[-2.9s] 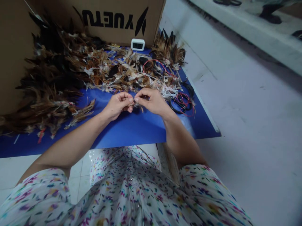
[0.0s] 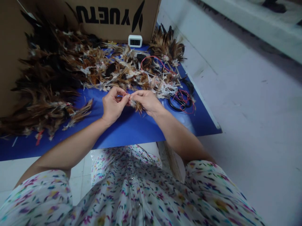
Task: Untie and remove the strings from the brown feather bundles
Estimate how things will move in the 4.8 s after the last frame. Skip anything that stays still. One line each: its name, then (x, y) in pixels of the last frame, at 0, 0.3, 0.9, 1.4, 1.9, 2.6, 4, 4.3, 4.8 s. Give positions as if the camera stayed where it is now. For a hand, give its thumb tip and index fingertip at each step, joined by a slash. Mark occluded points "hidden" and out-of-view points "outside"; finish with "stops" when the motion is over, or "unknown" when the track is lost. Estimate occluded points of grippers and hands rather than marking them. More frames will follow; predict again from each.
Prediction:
small brown feather bundle: (135, 104) (136, 105) (138, 104) (135, 105) (133, 105) (129, 105) (125, 99) stops
red string: (182, 99) (182, 99) (182, 99) (182, 99) (182, 99) (182, 99) (182, 99) (182, 99) (183, 92)
left hand: (131, 96)/(123, 95) (132, 95)/(124, 94) (132, 94)/(122, 90) (131, 93)/(120, 90) (130, 92)/(119, 89) (128, 90)/(118, 89) (127, 91)/(124, 94) (129, 94)/(125, 95) (129, 95)/(127, 96)
right hand: (128, 98)/(130, 98) (129, 98)/(132, 100) (130, 96)/(133, 99) (131, 97)/(133, 100) (131, 99)/(134, 102) (132, 98)/(132, 99) (158, 88)/(154, 88) (180, 96)/(182, 89) (177, 90)/(176, 89)

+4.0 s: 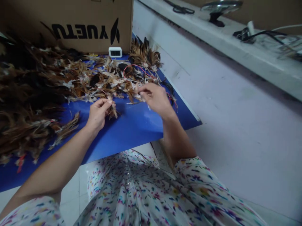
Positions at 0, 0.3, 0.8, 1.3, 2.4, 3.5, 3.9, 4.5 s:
small brown feather bundle: (112, 108) (113, 109) (113, 109) (113, 111) (114, 111) (115, 111) stops
black-handled scissors: (157, 98) (157, 98) (157, 98) (157, 98) (154, 97) (199, 91) (178, 97) (153, 114)
red string: (161, 101) (161, 101) (162, 96) (145, 78) (143, 85) stops
left hand: (113, 101)/(110, 103) (115, 102)/(112, 104) (115, 104)/(114, 105) (116, 104)/(114, 105) (116, 104)/(114, 105) (116, 105)/(115, 106) (118, 105)/(116, 106) (120, 106)/(118, 108)
right hand: (141, 94)/(137, 95) (163, 98)/(163, 92) (159, 92)/(158, 92) (151, 85)/(150, 87) (162, 105)/(160, 98) (213, 100)/(209, 81) (184, 113)/(178, 97) (154, 126)/(154, 111)

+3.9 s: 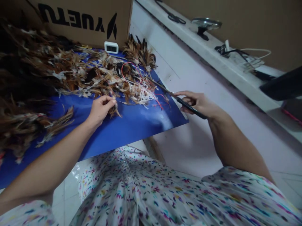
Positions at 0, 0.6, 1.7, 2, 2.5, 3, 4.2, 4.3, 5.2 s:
small brown feather bundle: (115, 108) (115, 109) (117, 111) (117, 112) (119, 113) (119, 113) (119, 114) (119, 114) (110, 104)
black-handled scissors: (175, 97) (152, 111) (147, 112) (146, 112) (146, 112) (146, 113) (146, 114) (146, 113) (154, 112)
left hand: (116, 101)/(114, 102) (119, 102)/(116, 104) (120, 105)/(119, 107) (120, 106)/(119, 108) (120, 107)/(119, 109) (120, 108)/(120, 110) (121, 109)/(121, 110) (121, 109)/(120, 110) (115, 98)/(111, 99)
right hand: (178, 111)/(173, 97) (151, 123)/(151, 109) (147, 122)/(146, 110) (147, 123)/(146, 110) (146, 122)/(146, 112) (146, 122)/(146, 112) (145, 122)/(145, 114) (145, 121)/(146, 114) (155, 118)/(152, 109)

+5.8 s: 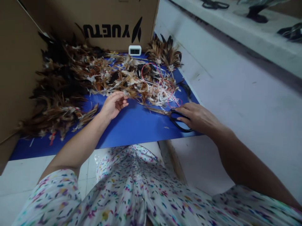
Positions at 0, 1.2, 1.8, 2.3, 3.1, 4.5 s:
fanned brown feather bundle: hidden hidden hidden (120, 87) (128, 91) (128, 90)
left hand: (125, 95)/(122, 94) (29, 106)/(28, 110) (118, 94)/(117, 85) (116, 87)/(117, 87) (125, 95)/(125, 97) (126, 93)/(122, 94)
right hand: (178, 117)/(174, 111) (178, 119)/(176, 116) (169, 124)/(167, 121) (143, 110)/(141, 109) (125, 94)/(129, 97) (132, 91)/(131, 86)

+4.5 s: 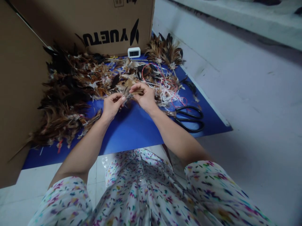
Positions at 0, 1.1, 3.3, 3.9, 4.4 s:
fanned brown feather bundle: (130, 93) (108, 78) hidden (36, 125) (36, 125)
dark brown feather bundle with white base: hidden hidden hidden (115, 94) (105, 84)
left hand: (127, 97)/(123, 97) (111, 85)/(108, 91) unknown
right hand: (133, 94)/(132, 89) (125, 107)/(125, 104) (127, 107)/(125, 110) (127, 108)/(125, 110) (129, 104)/(128, 106)

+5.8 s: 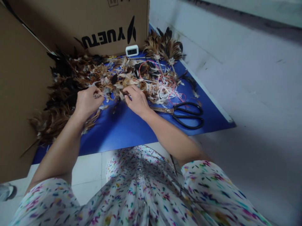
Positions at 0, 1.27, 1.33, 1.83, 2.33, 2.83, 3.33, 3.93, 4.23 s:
dark brown feather bundle with white base: (98, 93) (60, 96) (55, 99) hidden hidden hidden hidden hidden hidden
tan feather bundle: hidden hidden hidden (128, 86) (127, 92) (125, 96) (124, 93) (123, 87) (126, 86)
left hand: (101, 97)/(102, 95) (59, 96)/(61, 95) (55, 102)/(54, 101) (105, 107)/(105, 97) (120, 98)/(124, 90) (118, 98)/(121, 96) (119, 99)/(122, 100) (121, 95)/(120, 97) (125, 101)/(125, 100)
right hand: (127, 95)/(121, 92) (114, 121)/(111, 116) (115, 118)/(116, 114) (130, 96)/(128, 96) (136, 92)/(131, 93) (131, 100)/(129, 100) (133, 97)/(130, 98) (124, 96)/(125, 94) (124, 90)/(128, 96)

